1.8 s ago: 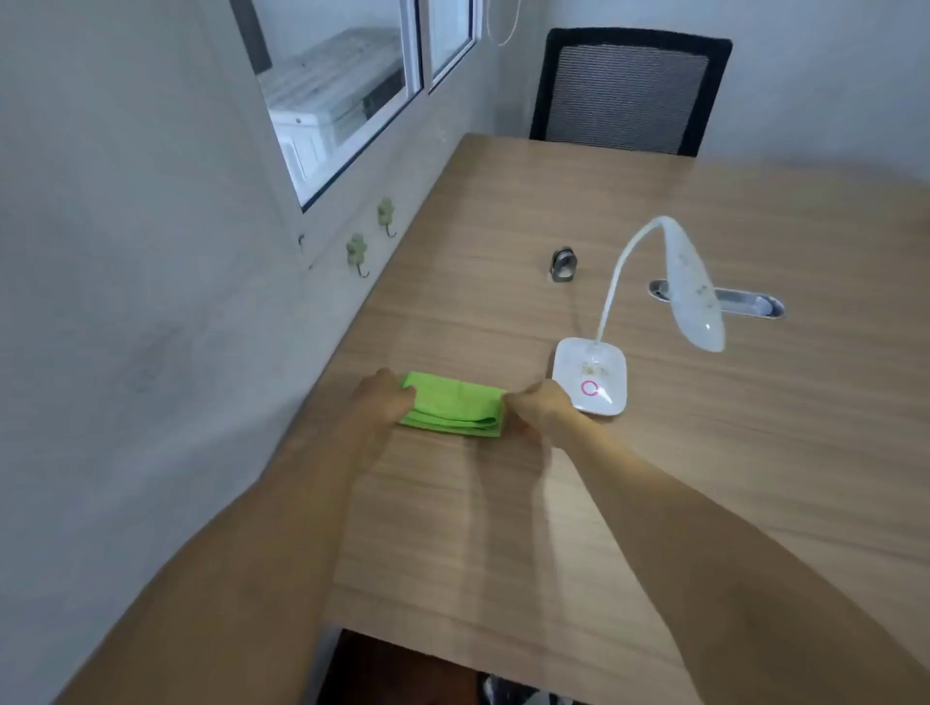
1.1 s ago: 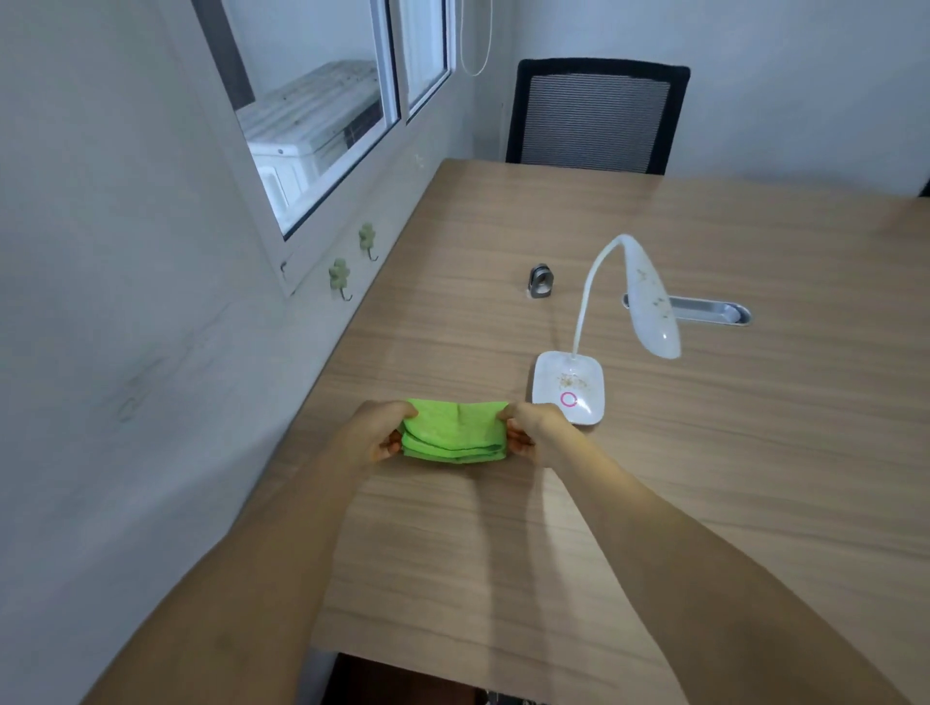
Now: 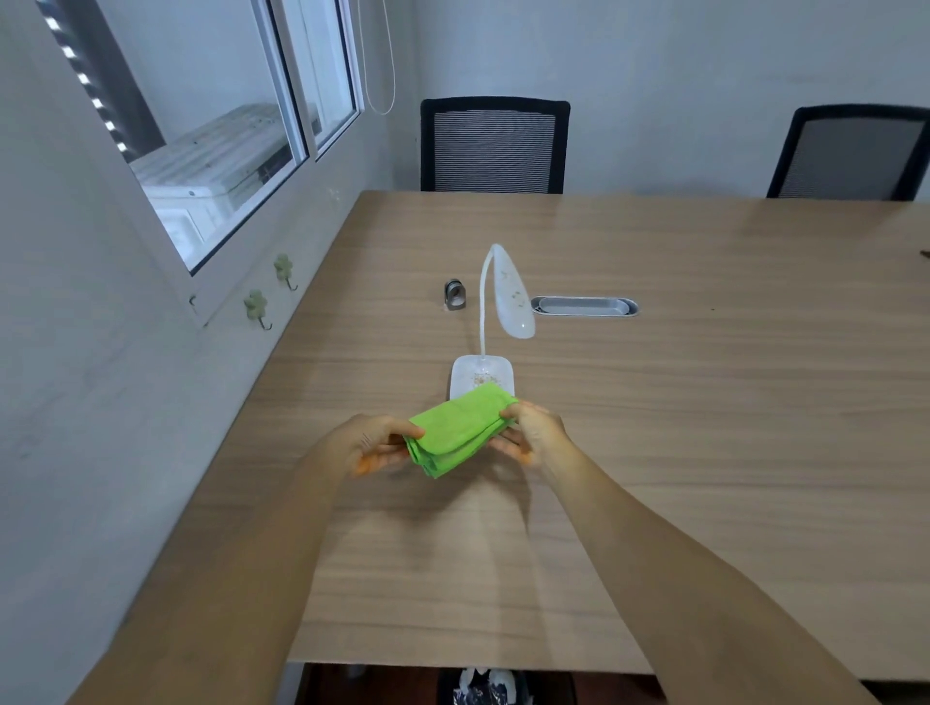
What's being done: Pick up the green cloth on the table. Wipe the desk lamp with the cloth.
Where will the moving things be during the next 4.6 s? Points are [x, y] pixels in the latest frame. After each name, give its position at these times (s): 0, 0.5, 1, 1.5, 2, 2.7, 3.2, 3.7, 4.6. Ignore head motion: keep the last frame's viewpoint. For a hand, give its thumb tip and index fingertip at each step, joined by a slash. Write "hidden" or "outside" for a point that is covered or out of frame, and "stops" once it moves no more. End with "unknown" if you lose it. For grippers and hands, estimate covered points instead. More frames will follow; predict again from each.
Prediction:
green cloth: [461, 427] [468, 426] [573, 369] [534, 248] [527, 332] [514, 281] [512, 341] [503, 357] [503, 444]
left hand: [422, 434]/[422, 431] [442, 449]/[445, 440] [479, 245]/[472, 260] [498, 250]/[497, 251] [504, 250]/[498, 252] [502, 253]/[505, 256] [501, 249]/[501, 251] [502, 251]/[502, 253] [493, 251]/[490, 270]
right hand: [497, 417]/[499, 402] [471, 430]/[474, 403] [573, 365]/[568, 342] [570, 264]/[535, 232] [589, 349]/[538, 330] [565, 286]/[520, 267] [584, 366]/[531, 343] [562, 385]/[513, 357] [540, 451]/[505, 444]

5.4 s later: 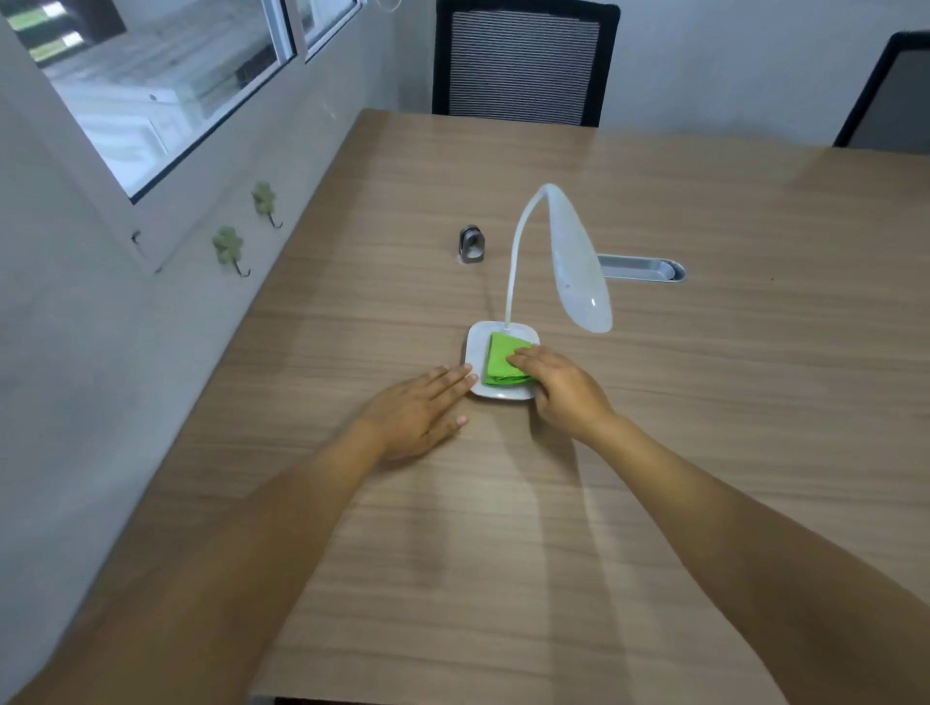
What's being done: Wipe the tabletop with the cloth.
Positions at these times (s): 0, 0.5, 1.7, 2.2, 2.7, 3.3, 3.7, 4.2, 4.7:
green cloth: [511, 360] [501, 355] [542, 352] [537, 369] [538, 380] [548, 383] [510, 368] [517, 383] [499, 371]
left hand: [461, 413]/[471, 367] [464, 414]/[471, 368] [468, 412]/[472, 369] [464, 420]/[464, 370] [417, 441]/[404, 395] [416, 441]/[405, 395] [417, 442]/[404, 396] [419, 442]/[404, 395] [367, 455]/[355, 411]
right hand: [545, 385]/[514, 357] [536, 376]/[506, 349] [571, 375]/[545, 345] [558, 393]/[537, 358] [558, 410]/[537, 374] [568, 408]/[546, 370] [526, 390]/[506, 355] [531, 400]/[512, 369] [474, 409]/[488, 386]

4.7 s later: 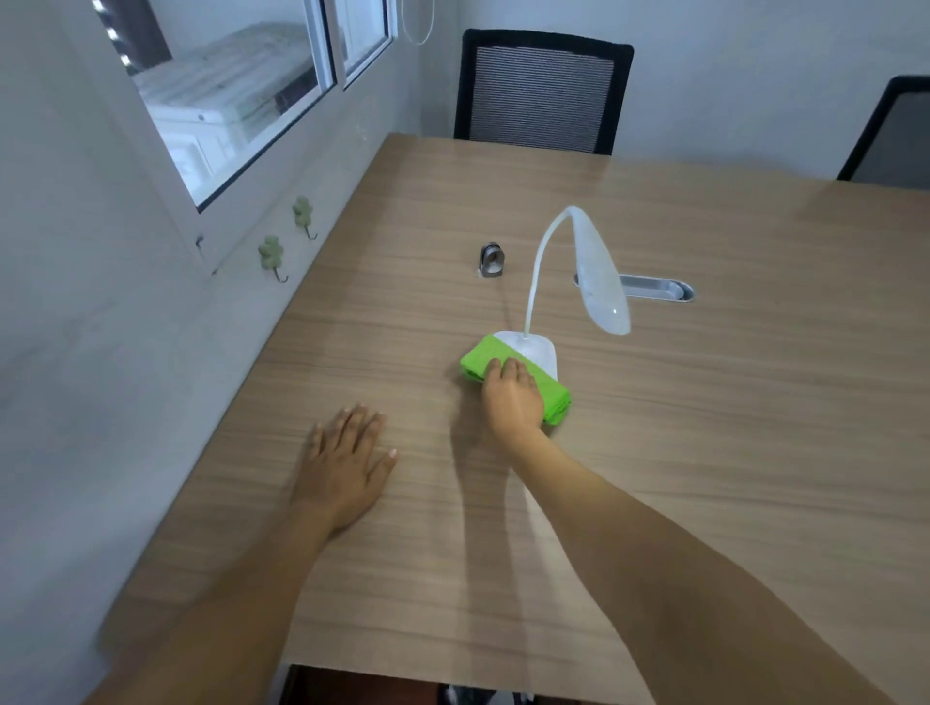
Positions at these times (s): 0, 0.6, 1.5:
green cloth: [516, 376] [493, 369] [423, 366]
right hand: [492, 411]/[506, 390] [481, 368]/[477, 358] [403, 384]/[407, 361]

